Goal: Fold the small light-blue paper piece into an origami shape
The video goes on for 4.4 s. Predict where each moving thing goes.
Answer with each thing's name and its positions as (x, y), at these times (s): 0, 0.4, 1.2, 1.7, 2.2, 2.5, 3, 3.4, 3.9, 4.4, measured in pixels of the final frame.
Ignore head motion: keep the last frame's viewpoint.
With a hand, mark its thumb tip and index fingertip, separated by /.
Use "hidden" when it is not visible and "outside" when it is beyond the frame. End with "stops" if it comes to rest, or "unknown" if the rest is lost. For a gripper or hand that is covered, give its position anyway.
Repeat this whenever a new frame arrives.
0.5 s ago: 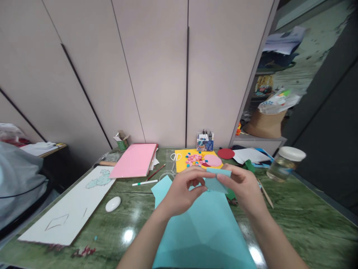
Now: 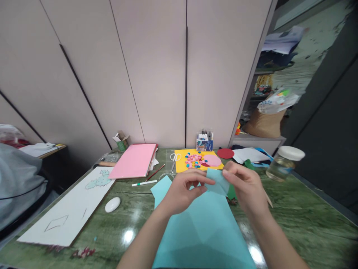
small light-blue folded paper: (218, 182) (214, 177) (211, 174) (208, 172) (208, 174) (206, 175) (206, 177) (205, 180) (204, 184) (198, 182)
left hand: (207, 188)/(215, 184) (204, 185)/(209, 176) (200, 183)/(207, 174) (196, 181)/(204, 169) (198, 177)/(197, 159) (201, 179)/(201, 165) (206, 181)/(202, 173) (206, 181)/(201, 175) (203, 179)/(198, 172) (198, 175)/(196, 170)
right hand: (223, 171)/(233, 184) (224, 167)/(217, 170) (228, 165)/(223, 175) (208, 181)/(209, 162) (205, 184)/(204, 170) (205, 186)/(203, 172) (207, 182)/(207, 177) (209, 179)/(212, 171) (215, 173)/(211, 168) (209, 187)/(204, 174)

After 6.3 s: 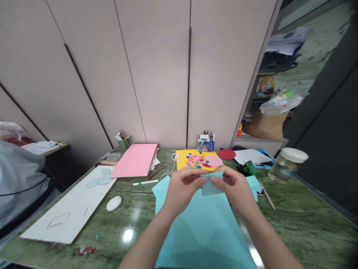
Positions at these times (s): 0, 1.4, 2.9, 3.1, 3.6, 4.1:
left hand: (207, 179)/(208, 173) (205, 178)/(206, 172) (204, 178)/(207, 172) (204, 178)/(207, 172) (204, 178)/(205, 171) (201, 176)/(201, 180)
right hand: (211, 178)/(216, 182) (210, 178)/(210, 180) (209, 175)/(210, 179) (209, 176)/(210, 179) (208, 180)/(205, 179) (205, 180)/(202, 181)

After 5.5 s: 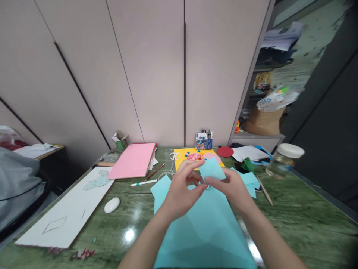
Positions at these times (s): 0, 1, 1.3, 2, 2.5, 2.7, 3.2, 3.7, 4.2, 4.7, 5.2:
small light-blue folded paper: (212, 171) (213, 171) (213, 170) (216, 176) (217, 178) (218, 180) (217, 180) (214, 176) (216, 180) (217, 180) (215, 177)
left hand: (206, 185)/(207, 163) (206, 185)/(207, 163) (203, 187)/(208, 163) (209, 187)/(216, 179) (210, 188)/(214, 174) (210, 189)/(214, 174) (210, 190)/(212, 174) (207, 186)/(210, 170) (208, 187)/(213, 172) (209, 190)/(212, 173) (207, 184)/(207, 180)
right hand: (205, 178)/(205, 181) (205, 177)/(206, 181) (206, 177)/(208, 182) (211, 175)/(209, 173) (218, 173)/(227, 180) (221, 171)/(229, 180) (222, 166)/(226, 178) (219, 169)/(212, 175) (216, 173)/(218, 180) (223, 167)/(219, 178) (221, 166)/(225, 180)

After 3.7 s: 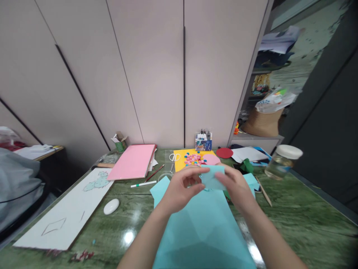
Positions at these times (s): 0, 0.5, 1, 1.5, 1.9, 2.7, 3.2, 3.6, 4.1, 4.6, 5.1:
small light-blue folded paper: (213, 177) (214, 181) (215, 181) (214, 178) (209, 177) (200, 178) (201, 179) (197, 179) (196, 182) (195, 187) (197, 186)
left hand: (205, 186)/(209, 171) (207, 188)/(211, 173) (208, 190)/(211, 174) (206, 185)/(206, 181) (207, 182)/(194, 178) (201, 180)/(195, 173) (199, 177)/(198, 169) (199, 177)/(194, 169) (198, 175)/(193, 172) (194, 171)/(193, 178) (194, 170)/(191, 178)
right hand: (217, 170)/(210, 176) (214, 174)/(216, 181) (221, 168)/(218, 179) (220, 167)/(223, 181) (217, 167)/(223, 183) (208, 173)/(214, 186) (206, 174)/(211, 185) (203, 177)/(205, 185) (202, 180)/(205, 187) (203, 182)/(207, 190) (204, 178)/(206, 189)

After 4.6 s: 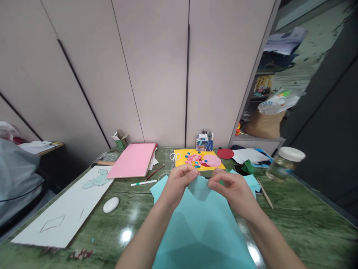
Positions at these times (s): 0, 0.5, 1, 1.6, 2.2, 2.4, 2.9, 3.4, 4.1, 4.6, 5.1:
small light-blue folded paper: (199, 187) (201, 186) (203, 182) (201, 182) (206, 179) (206, 180) (207, 179) (205, 179) (210, 185) (207, 181) (206, 175)
left hand: (198, 171)/(197, 178) (199, 169)/(195, 178) (196, 168)/(192, 175) (197, 168)/(194, 174) (202, 177)/(200, 174) (202, 178)/(200, 177) (203, 177)/(200, 178) (203, 176)/(199, 176) (205, 179)/(204, 168) (202, 185)/(207, 171) (198, 178)/(197, 162)
right hand: (207, 182)/(211, 190) (209, 178)/(210, 189) (219, 172)/(212, 167) (212, 179)/(207, 174) (210, 180)/(209, 174) (206, 183)/(206, 171) (207, 180)/(206, 167) (204, 187)/(202, 168) (211, 178)/(209, 170) (215, 173)/(211, 166) (218, 171)/(214, 162)

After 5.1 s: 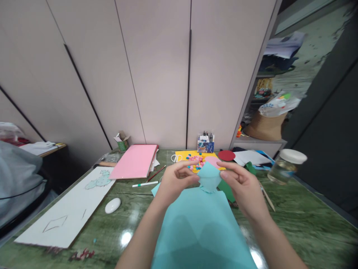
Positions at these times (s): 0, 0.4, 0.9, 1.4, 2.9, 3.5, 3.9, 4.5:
small light-blue folded paper: (209, 176) (208, 176) (208, 179) (209, 179) (209, 177) (203, 180) (202, 177) (198, 178)
left hand: (201, 179)/(200, 164) (201, 176)/(200, 166) (206, 180)/(203, 172) (210, 182)/(206, 176) (199, 175)/(199, 173) (207, 178)/(200, 170) (204, 176)/(199, 165) (202, 177)/(201, 166)
right hand: (220, 172)/(216, 164) (218, 174)/(214, 166) (209, 180)/(209, 178) (210, 180)/(213, 185) (214, 176)/(214, 181) (212, 177)/(215, 185) (217, 180)/(215, 176) (214, 185)/(208, 183)

